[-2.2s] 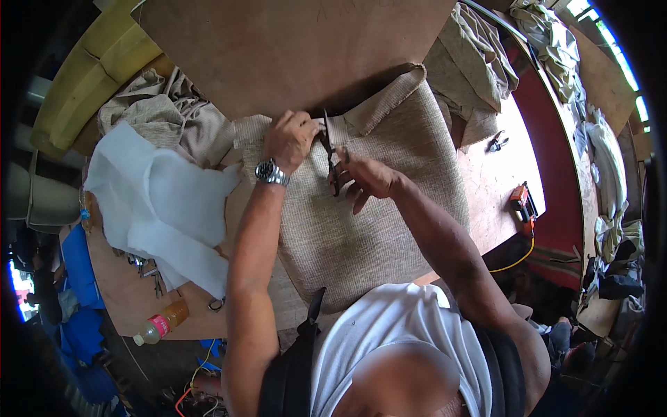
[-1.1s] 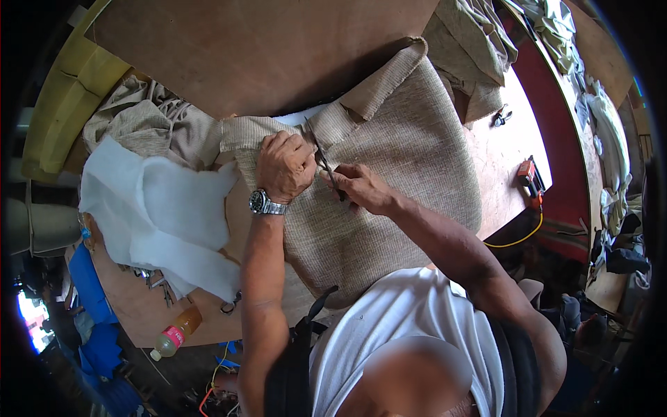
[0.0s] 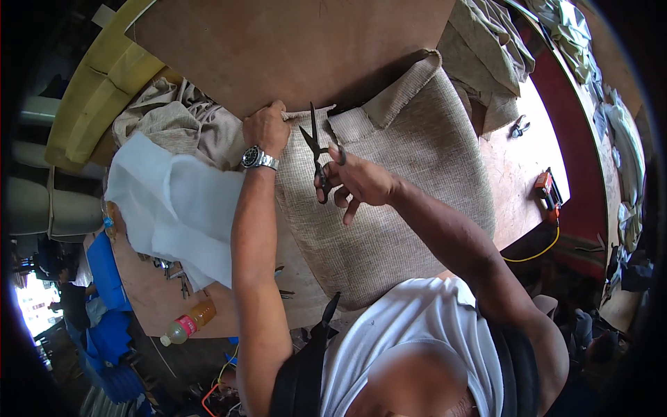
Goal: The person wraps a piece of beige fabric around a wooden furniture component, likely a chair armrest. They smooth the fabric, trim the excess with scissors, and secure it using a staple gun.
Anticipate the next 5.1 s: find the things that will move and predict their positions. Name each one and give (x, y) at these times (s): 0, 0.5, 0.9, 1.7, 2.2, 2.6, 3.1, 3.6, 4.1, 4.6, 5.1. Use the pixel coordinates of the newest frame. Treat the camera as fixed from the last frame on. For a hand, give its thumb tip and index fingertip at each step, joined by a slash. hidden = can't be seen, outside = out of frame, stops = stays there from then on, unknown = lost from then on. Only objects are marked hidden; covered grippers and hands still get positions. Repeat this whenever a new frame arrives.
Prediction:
black-handled scissors: (318, 156) (311, 156) (301, 165) (307, 171) (384, 188) (467, 185) (422, 114) (418, 127) (431, 134) (465, 111) (445, 95)
beige woven upholstery fabric: (384, 208) (384, 206) (384, 192) (391, 190) (393, 182) (392, 184) (389, 193) (386, 197) (390, 195) (398, 185) (398, 180)
left hand: (293, 120)/(282, 111) (286, 145)/(290, 131) (289, 157)/(292, 147) (283, 160)/(285, 155) (324, 126)/(312, 101) (373, 91)/(375, 72) (390, 106)/(389, 100) (400, 136)/(400, 130) (393, 131)/(389, 125) (415, 88)/(402, 62) (413, 88)/(413, 84)
right hand: (333, 144)/(319, 190) (315, 155)/(320, 192) (297, 172)/(311, 200) (305, 181)/(312, 201) (383, 206)/(394, 220) (467, 202)/(466, 217) (427, 120)/(438, 154) (421, 147)/(440, 157) (433, 152)/(441, 156) (475, 122)/(477, 151) (444, 98)/(462, 130)

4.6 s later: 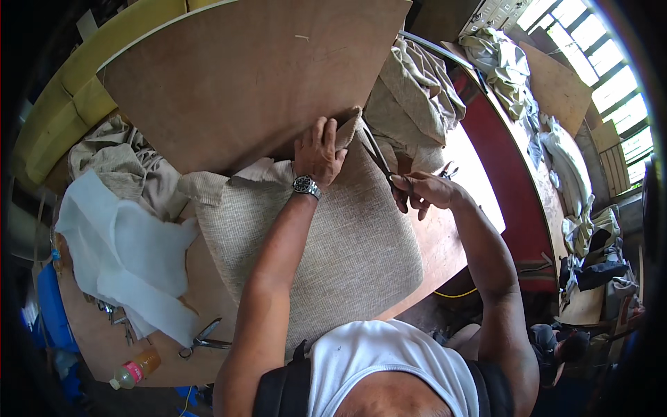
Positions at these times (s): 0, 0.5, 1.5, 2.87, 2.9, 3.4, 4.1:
black-handled scissors: (384, 167) (366, 155) (408, 205) (432, 242) stops
beige woven upholstery fabric: (323, 240) (323, 235) (333, 234) (314, 239) (312, 238) (303, 231) (302, 226)
left hand: (341, 147)/(330, 122) (339, 147)/(339, 144) (301, 139)/(291, 122) (316, 245)/(305, 222) (313, 242)/(303, 220) (285, 198)/(280, 181) (269, 158)/(257, 151)
right hand: (393, 176)/(398, 202) (366, 155)/(384, 183) (404, 217)/(414, 213) (322, 245)/(313, 221) (320, 242)/(311, 219) (291, 194)/(284, 174) (282, 186)/(278, 164)

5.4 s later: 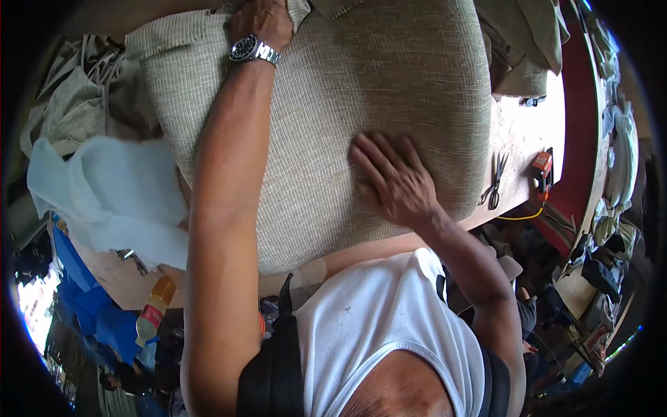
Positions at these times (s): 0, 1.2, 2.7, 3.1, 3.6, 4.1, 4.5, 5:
orange pneumatic staple gun: (543, 172) (543, 172) (548, 178) (537, 164) (549, 162) outside outside outside
beige woven upholstery fabric: (333, 141) (332, 112) (367, 107) (350, 111) (357, 113) (376, 110) (368, 113) (370, 118)
left hand: outside/(284, 9) (303, 41)/(289, 15) (291, 29)/(269, 28) (296, 28)/(271, 8) (304, 21)/(276, 1) (321, 5)/outside outside (324, 13)/(295, 6)
right hand: (360, 189)/(353, 155) (310, 42)/(310, 28) (532, 165)/(544, 148) (530, 176)/(546, 164) (546, 179)/(550, 174) outside outside outside

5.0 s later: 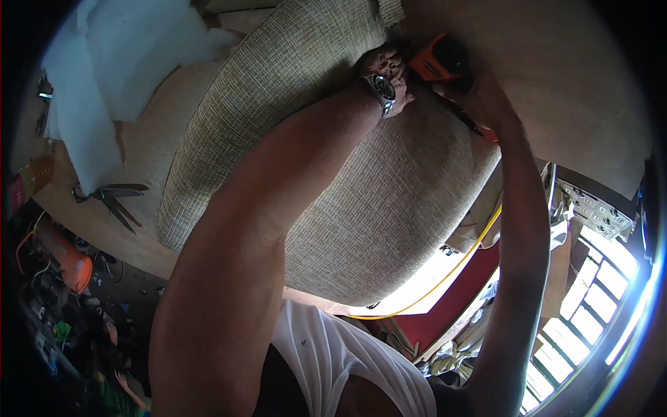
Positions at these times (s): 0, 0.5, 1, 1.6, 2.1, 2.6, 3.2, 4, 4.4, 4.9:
orange pneumatic staple gun: (446, 71) (441, 65) (451, 66) (442, 60) (432, 54) (437, 53) (429, 33) (415, 29) (440, 36) (419, 24)
beige woven upholstery fabric: (354, 188) (346, 176) (348, 177) (342, 173) (344, 177) (342, 161) (344, 166) (347, 159) (354, 155) (354, 157)
left hand: (403, 96)/(392, 69) (398, 98)/(392, 61) (400, 98)/(388, 55) (390, 93)/(385, 48) (389, 94)/(383, 46) (368, 67)/(373, 30) (374, 69)/(371, 32) outside outside outside
right hand: (436, 90)/(451, 53) (431, 81)/(440, 69) (438, 88)/(448, 56) (427, 78)/(436, 50) (423, 74)/(431, 51) (421, 73)/(433, 45) (411, 56)/(428, 37) (402, 52)/(417, 31) (421, 63)/(433, 43) (399, 47)/(420, 32)

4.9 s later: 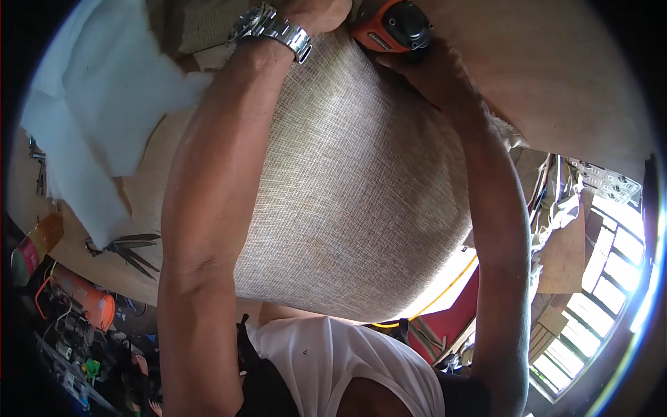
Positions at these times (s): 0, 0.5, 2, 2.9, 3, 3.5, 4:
orange pneumatic staple gun: (394, 31) (391, 30) (432, 79) (370, 186) (370, 183) (388, 159) (315, 142)
beige woven upholstery fabric: (349, 182) (349, 185) (350, 193) (304, 250) (298, 246) (334, 241) (338, 260)
left hand: outside outside (352, 12)/outside (196, 133)/(186, 113) (188, 125)/(181, 110) (224, 120)/(205, 108) (238, 130)/(212, 113)
right hand: (378, 59)/(397, 37) (383, 58)/(400, 33) (427, 104)/(444, 86) (367, 202)/(366, 193) (364, 200)/(362, 189) (379, 207)/(384, 148) (318, 182)/(326, 123)

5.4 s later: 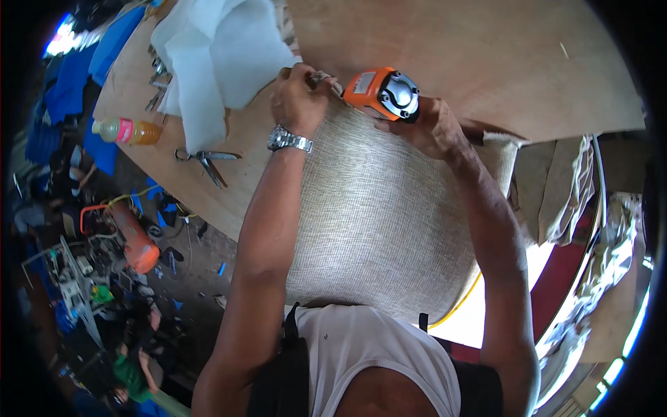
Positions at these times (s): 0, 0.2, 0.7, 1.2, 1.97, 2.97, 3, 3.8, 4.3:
orange pneumatic staple gun: (384, 96) (347, 93) (321, 89) (295, 88) (520, 312) (477, 326) (476, 329) (456, 361) (456, 361)
beige woven upholstery fabric: (380, 214) (375, 211) (376, 203) (374, 209) (379, 206) (344, 161) (346, 161) (371, 188) (384, 197)
plywood chair frame: (479, 63) (479, 63) (479, 63) (479, 63) (488, 73) (498, 81) (497, 83) (208, 52) (185, 92)
left hand: (331, 79)/(312, 75) (325, 78)/(311, 77) (313, 75)/(307, 77) (269, 84)/(274, 79) (298, 253)/(264, 224) (248, 133)/(225, 119) (249, 134)/(227, 119) (344, 329)/(346, 320) (181, 175)/(162, 157)
right hand: (381, 127)/(391, 108) (372, 126)/(383, 112) (369, 117)/(380, 100) (361, 108)/(371, 90) (488, 295)/(497, 292) (450, 304)/(466, 301) (449, 302)/(462, 299) (485, 228)/(502, 210) (412, 267)/(421, 258)

